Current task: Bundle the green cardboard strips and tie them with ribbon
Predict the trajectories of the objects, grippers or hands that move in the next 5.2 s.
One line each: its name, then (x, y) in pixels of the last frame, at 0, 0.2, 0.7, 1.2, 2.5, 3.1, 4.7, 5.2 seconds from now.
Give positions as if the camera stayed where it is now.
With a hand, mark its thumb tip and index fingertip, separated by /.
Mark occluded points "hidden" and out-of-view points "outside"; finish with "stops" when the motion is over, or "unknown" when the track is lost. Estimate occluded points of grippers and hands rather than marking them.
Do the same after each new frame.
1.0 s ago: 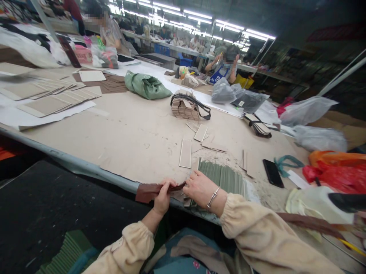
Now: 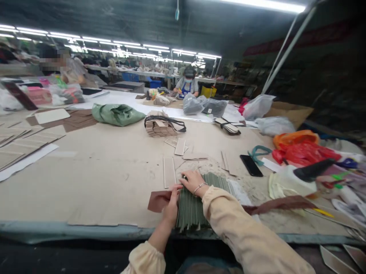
stack of green cardboard strips: (200, 199) (204, 200) (208, 201) (207, 200) hidden (210, 200) hidden hidden
brown ribbon: (165, 204) (172, 203) (291, 204) (278, 211) stops
green and beige cardboard strip: hidden hidden hidden hidden (222, 204) (228, 204) (211, 162) (211, 162)
right hand: (179, 179)/(180, 174) (192, 180)/(193, 168) (244, 214)/(241, 212) (231, 211)/(227, 211) (244, 217)/(236, 201) (247, 215)/(244, 202) outside outside

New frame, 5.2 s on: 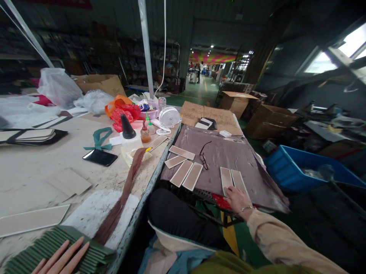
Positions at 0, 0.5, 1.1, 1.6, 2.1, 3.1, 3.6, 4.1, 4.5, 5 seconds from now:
brown ribbon: (124, 196) (124, 196) (124, 196) (124, 196) (125, 186) hidden hidden hidden hidden hidden
green and beige cardboard strip: (227, 182) (178, 180) (85, 250) (88, 249) hidden hidden hidden hidden hidden hidden
right hand: (226, 197)/(224, 191) (187, 188)/(185, 181) (97, 250)/(86, 248) (105, 253)/(91, 256) (119, 196)/(129, 188) outside unknown

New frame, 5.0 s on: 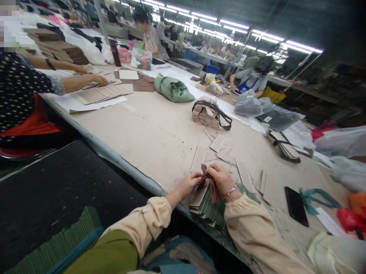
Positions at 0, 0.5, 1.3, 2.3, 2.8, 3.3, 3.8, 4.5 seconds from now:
stack of green cardboard strips: (220, 204) (220, 204) (220, 204) (221, 203) (221, 202) (224, 209) (225, 206) (232, 201)
brown ribbon: (210, 181) (209, 178) (215, 190) (221, 189) (220, 199) (230, 195) (227, 196) (227, 196)
left hand: (202, 179)/(205, 178) (197, 177)/(202, 179) (190, 173)/(193, 176) (205, 180)/(205, 180) (208, 183)/(209, 179) (208, 194)/(204, 194) (200, 191)/(200, 194) (200, 170)/(198, 178)
right hand: (209, 175)/(206, 176) (203, 179)/(196, 178) (225, 190)/(230, 202) (216, 180)/(218, 190) unknown

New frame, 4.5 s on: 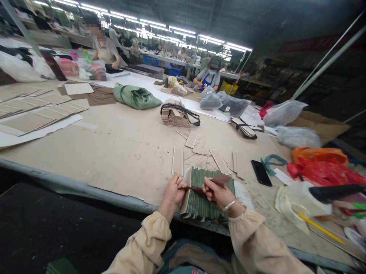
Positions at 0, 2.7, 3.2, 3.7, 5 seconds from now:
brown ribbon: (205, 186) hidden (193, 179) (189, 187) (204, 197)

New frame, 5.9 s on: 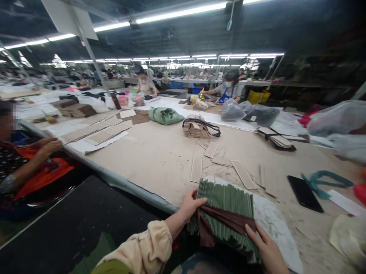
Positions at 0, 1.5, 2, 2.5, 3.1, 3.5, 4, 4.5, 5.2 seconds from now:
stack of green cardboard strips: (224, 217) (162, 177) stops
brown ribbon: (220, 219) (158, 178) stops
green strip bundle with teal ribbon: hidden outside outside outside (268, 225) (270, 223) (260, 216) (256, 214) (257, 215)
left hand: (206, 198)/(203, 192) outside outside (130, 249)/(121, 256) (275, 209)/(267, 210) (248, 203)/(242, 198) (232, 210)/(228, 215) (234, 206)/(228, 209) (234, 207)/(228, 208)
right hand: (241, 224)/(244, 218) (233, 273)/(226, 259) (236, 257)/(231, 256) (234, 273)/(228, 261) outside/(238, 263) (258, 273)/(250, 267) (253, 219)/(252, 210) (238, 206)/(238, 198) (238, 206)/(238, 197)

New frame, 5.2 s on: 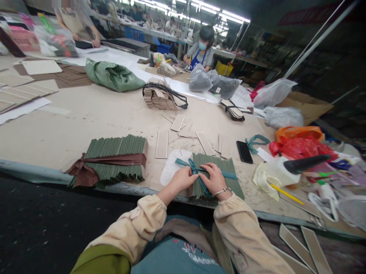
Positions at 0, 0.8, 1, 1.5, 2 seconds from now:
left hand: (197, 175)/(192, 177) (189, 176)/(187, 181) (186, 179)/(184, 184) (192, 175)/(191, 171) (193, 168)/(193, 169)
right hand: (200, 173)/(200, 166) (198, 171)/(199, 167) (198, 170)/(199, 171) (198, 177)/(201, 171) (200, 180)/(202, 187)

